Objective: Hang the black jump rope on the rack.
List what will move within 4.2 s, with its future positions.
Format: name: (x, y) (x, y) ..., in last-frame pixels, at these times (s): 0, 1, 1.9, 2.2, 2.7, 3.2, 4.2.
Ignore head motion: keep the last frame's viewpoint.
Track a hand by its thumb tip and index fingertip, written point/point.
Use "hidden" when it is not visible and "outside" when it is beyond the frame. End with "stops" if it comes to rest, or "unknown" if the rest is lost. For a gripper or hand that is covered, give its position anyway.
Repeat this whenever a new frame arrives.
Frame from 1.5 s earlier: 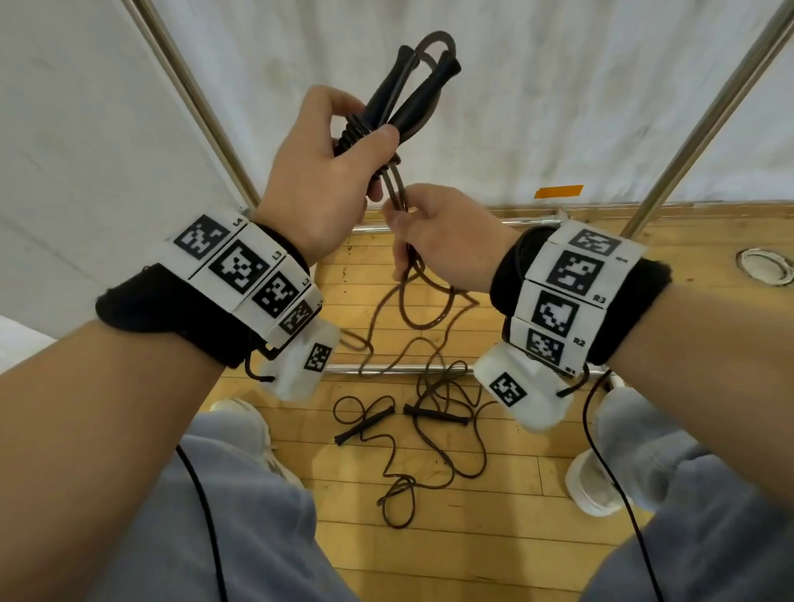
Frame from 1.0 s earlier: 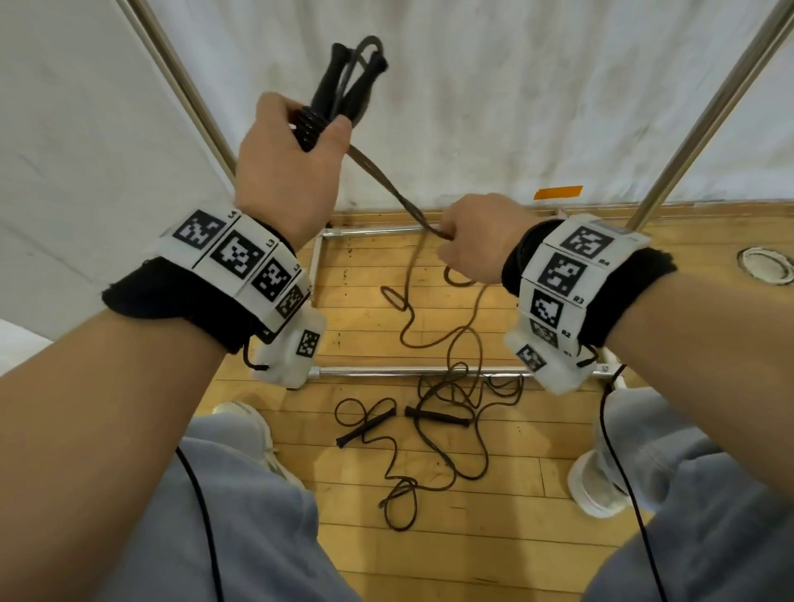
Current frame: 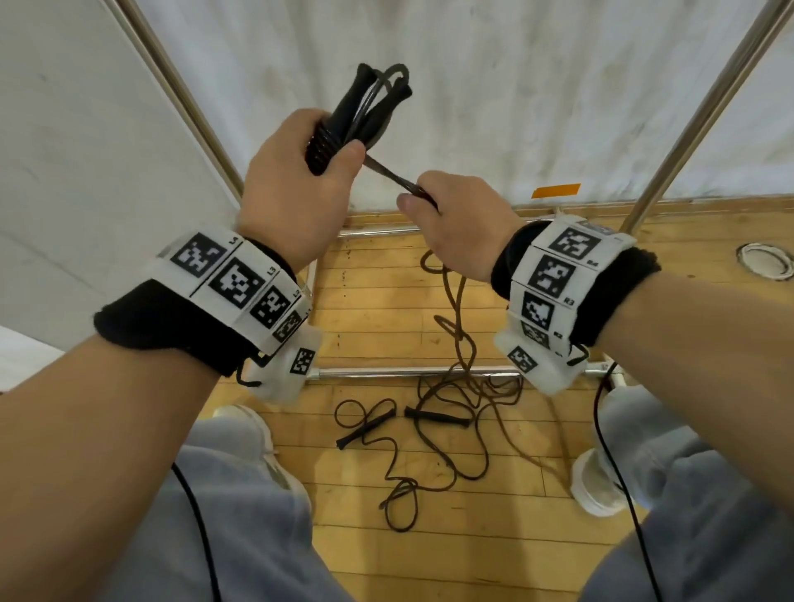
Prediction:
black jump rope: (337, 139) (387, 244) (393, 187) (376, 163) (337, 161) (351, 219) (378, 230)
left hand: (353, 134)/(346, 123) (420, 267)/(392, 248) (401, 164)/(404, 188) (375, 130)/(376, 161) (352, 164)/(330, 137) (351, 229)/(341, 204) (386, 248)/(397, 258)
right hand: (399, 191)/(418, 219) (403, 188)/(409, 209) (407, 162)/(401, 186) (394, 168)/(382, 205) (394, 211)/(412, 243) (402, 245)/(399, 253) (400, 197)/(423, 228)

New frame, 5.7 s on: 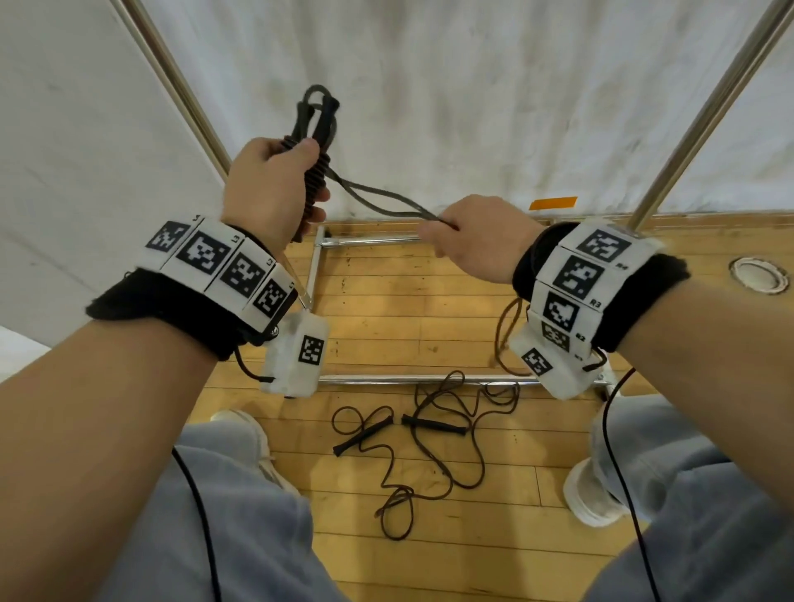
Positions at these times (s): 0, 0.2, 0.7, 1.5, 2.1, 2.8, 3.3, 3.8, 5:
black jump rope: (313, 171) (351, 189) (350, 167) (392, 254) (398, 199) (358, 185) (379, 237) (402, 231) (386, 246)
left hand: (307, 137)/(303, 143) (352, 156)/(350, 167) (371, 159)/(363, 152) (424, 272)/(407, 252) (414, 159)/(413, 177) (390, 179)/(358, 169) (403, 247)/(394, 249) (455, 239)/(429, 239) (406, 260)/(388, 246)
right hand: (410, 217)/(443, 257) (419, 252)/(441, 188) (415, 190)/(418, 216) (409, 201)/(427, 226) (420, 148)/(418, 185) (395, 219)/(436, 245) (403, 217)/(425, 235) (417, 176)/(436, 193) (413, 241)/(431, 254)

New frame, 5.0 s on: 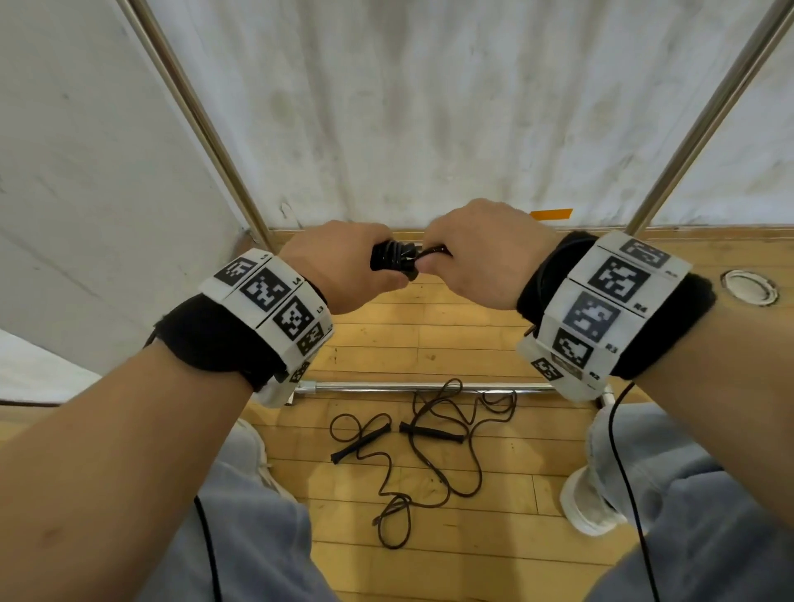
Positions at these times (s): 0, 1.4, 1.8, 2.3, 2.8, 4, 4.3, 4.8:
black jump rope: (388, 256) (367, 205) (405, 215) (366, 206) (395, 228) (380, 210) (393, 214) (397, 226)
left hand: (408, 269)/(390, 255) (401, 190)/(373, 224) (407, 232)/(403, 202) (385, 220)/(373, 214) (413, 238)/(402, 200) (388, 228)/(377, 217) (409, 227)/(381, 194) (424, 247)/(414, 217)
right hand: (415, 251)/(432, 263) (405, 237)/(398, 261) (426, 235)/(422, 262) (409, 231)/(420, 260) (432, 229)/(419, 250) (416, 216)/(421, 246) (426, 224)/(421, 253) (436, 232)/(414, 235)

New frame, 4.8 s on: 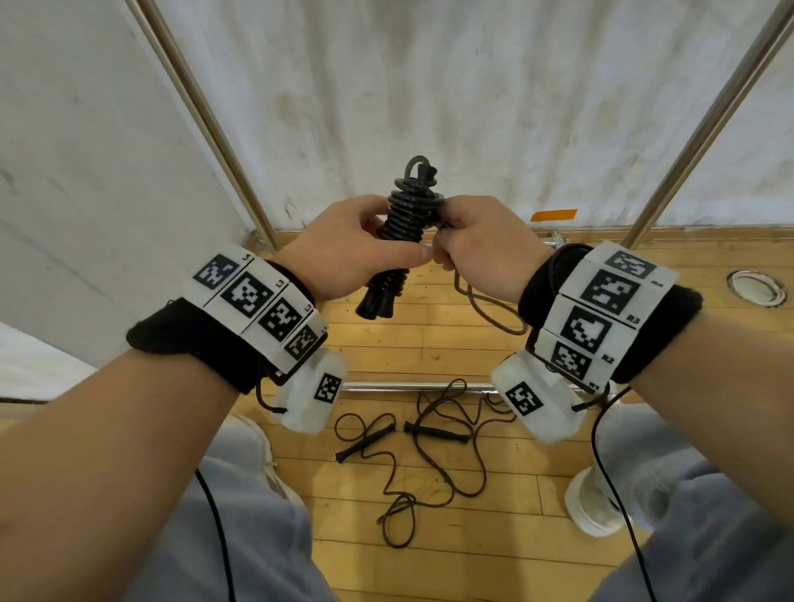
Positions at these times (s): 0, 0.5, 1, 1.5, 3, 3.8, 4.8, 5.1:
black jump rope: (403, 226) (391, 221) (400, 216) (410, 220) (405, 227) (400, 215) (401, 207) (400, 197)
left hand: (430, 247)/(420, 218) (422, 248)/(401, 225) (422, 244)/(419, 227) (436, 238)/(423, 213) (420, 233)/(426, 211) (435, 224)/(416, 207) (427, 216)/(421, 211) (423, 206)/(409, 179)
right hand: (442, 232)/(420, 235) (401, 205)/(430, 258) (416, 183)/(444, 246) (416, 182)/(452, 237) (409, 199)/(433, 245) (419, 189)/(444, 244) (413, 172)/(450, 244) (414, 185)/(445, 230)

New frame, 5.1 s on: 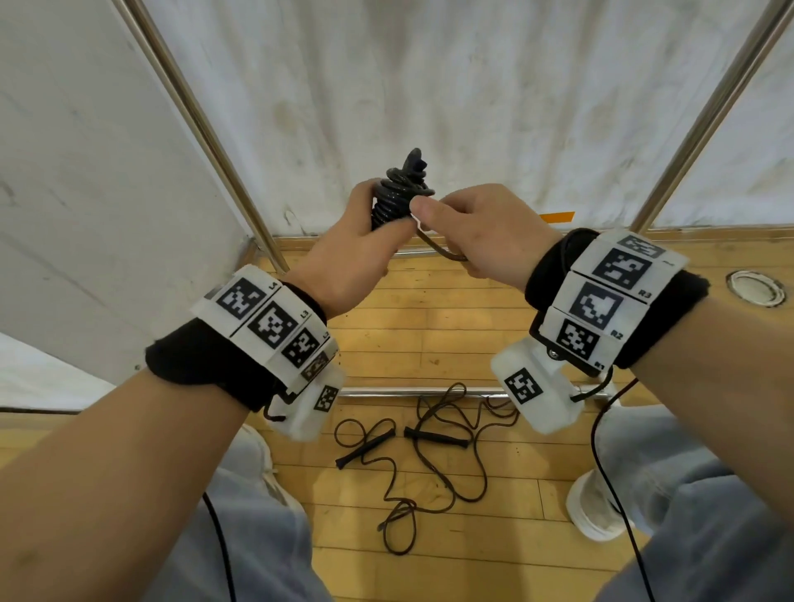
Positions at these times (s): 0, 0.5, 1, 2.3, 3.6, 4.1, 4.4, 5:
black jump rope: (393, 205) (387, 207) (380, 205) (379, 200) (379, 217) (380, 227) stops
left hand: (416, 213)/(402, 187) (406, 212)/(384, 183) (415, 213)/(396, 187) (408, 195)/(397, 176) (410, 243)/(388, 208) (419, 254)/(395, 216) (406, 262)/(406, 242) (410, 249)/(402, 233)
right hand: (406, 194)/(439, 237) (423, 209)/(428, 238) (415, 219)/(407, 241) (425, 200)/(405, 207) (424, 197)/(406, 194) (422, 216)/(414, 217) stops

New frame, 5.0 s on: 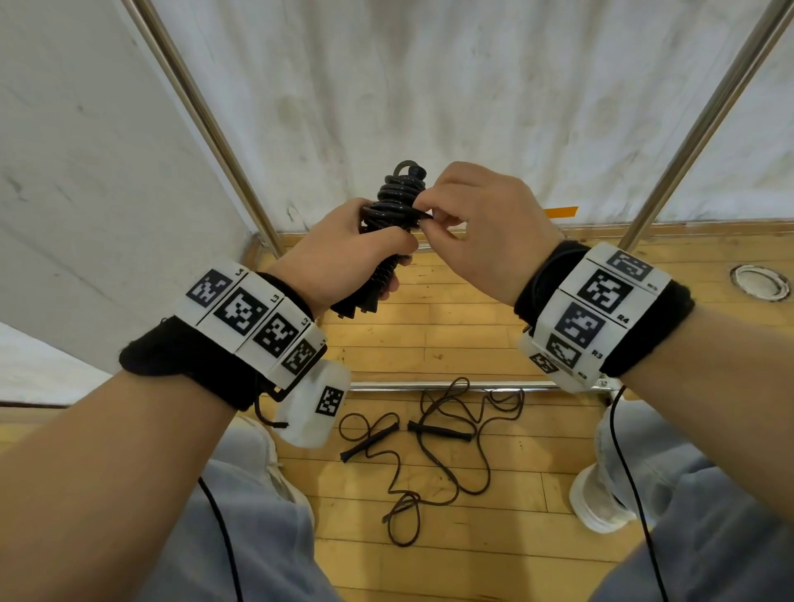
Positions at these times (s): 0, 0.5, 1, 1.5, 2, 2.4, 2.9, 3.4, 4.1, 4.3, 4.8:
black jump rope: (388, 221) (389, 207) (395, 223) (389, 196) (402, 195) (391, 186) (387, 199) (379, 195) (377, 207) (390, 244) (431, 193)
left hand: (415, 242)/(407, 225) (419, 206)/(414, 209) (399, 182)/(407, 208) (404, 185)/(396, 189) (424, 189)/(407, 171) (414, 182)/(401, 158) (434, 205)/(408, 158) (422, 192)/(405, 183) (417, 202)/(401, 199) (408, 172)/(411, 207) (410, 108)/(423, 114)
right hand: (428, 213)/(415, 209) (418, 223)/(421, 209) (418, 224)/(424, 221) (410, 195)/(414, 223) (435, 206)/(421, 220) (435, 196)/(425, 223) (439, 199)/(419, 191) (422, 212)/(407, 236) (431, 201)/(413, 221) (430, 177)/(422, 204) (421, 80)/(406, 95)

